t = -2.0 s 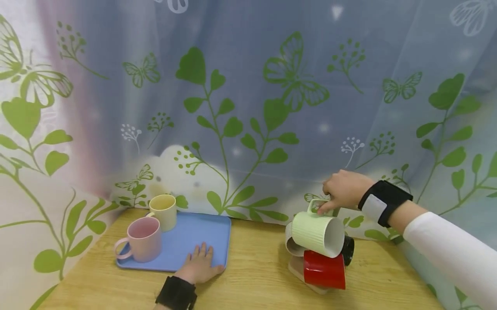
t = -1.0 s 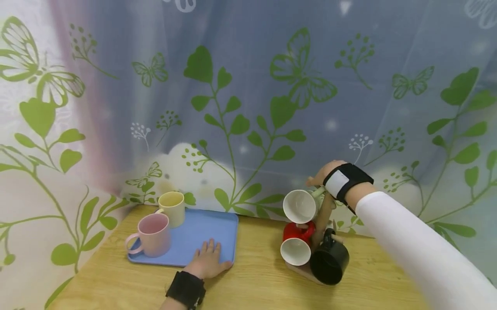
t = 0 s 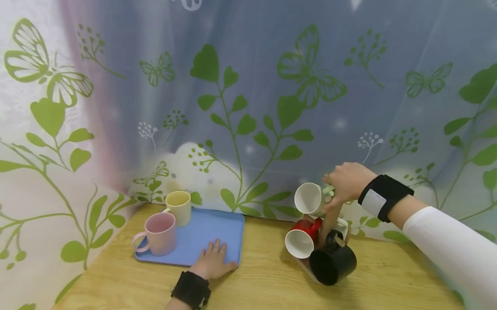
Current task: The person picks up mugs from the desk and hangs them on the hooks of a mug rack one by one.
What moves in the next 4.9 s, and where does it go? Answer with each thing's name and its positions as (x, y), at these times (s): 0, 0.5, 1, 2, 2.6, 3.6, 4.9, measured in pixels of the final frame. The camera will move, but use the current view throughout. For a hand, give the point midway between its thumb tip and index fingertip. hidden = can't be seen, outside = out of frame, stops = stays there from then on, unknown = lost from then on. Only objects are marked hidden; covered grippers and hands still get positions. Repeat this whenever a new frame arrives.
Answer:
wooden mug rack: (329, 224) (341, 216) (338, 211) (334, 217) (346, 203) stops
pink mug: (160, 233) (160, 233) (160, 233) (160, 233) (160, 233) (166, 235) (260, 244)
left hand: (232, 248) (232, 248) (232, 248) (232, 249) (235, 249) (163, 236) (247, 237)
right hand: (320, 197) (328, 177) (335, 179) (333, 190) (304, 211) (263, 264) (274, 237)

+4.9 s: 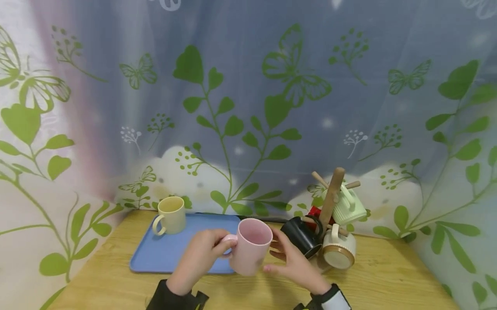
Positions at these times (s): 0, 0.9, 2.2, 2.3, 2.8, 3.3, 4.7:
pink mug: (251, 247) (286, 252) (335, 223) (335, 224) (334, 222) (333, 221) (348, 229)
left hand: (237, 241) (249, 244) unknown
right hand: (265, 239) (290, 238) (345, 212) (345, 212) (347, 216) (345, 203) (335, 192)

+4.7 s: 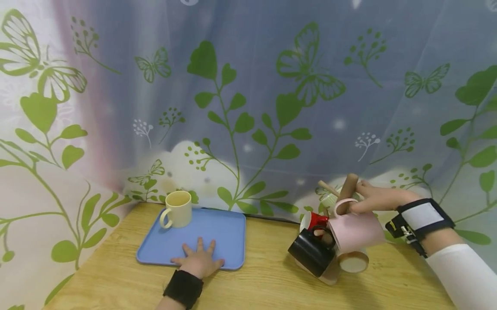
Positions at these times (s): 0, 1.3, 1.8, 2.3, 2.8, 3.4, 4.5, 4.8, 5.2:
pale yellow mug: (179, 209) (179, 209) (179, 209) (179, 209) (178, 212) (195, 223) (241, 217) (275, 199) (308, 197)
left hand: (222, 247) (221, 248) (220, 244) (172, 210) (176, 220) (186, 214) (232, 205) (268, 185) (301, 180)
right hand: (343, 194) (254, 269) (250, 281) (250, 281) (250, 282) (252, 281) (340, 191) stops

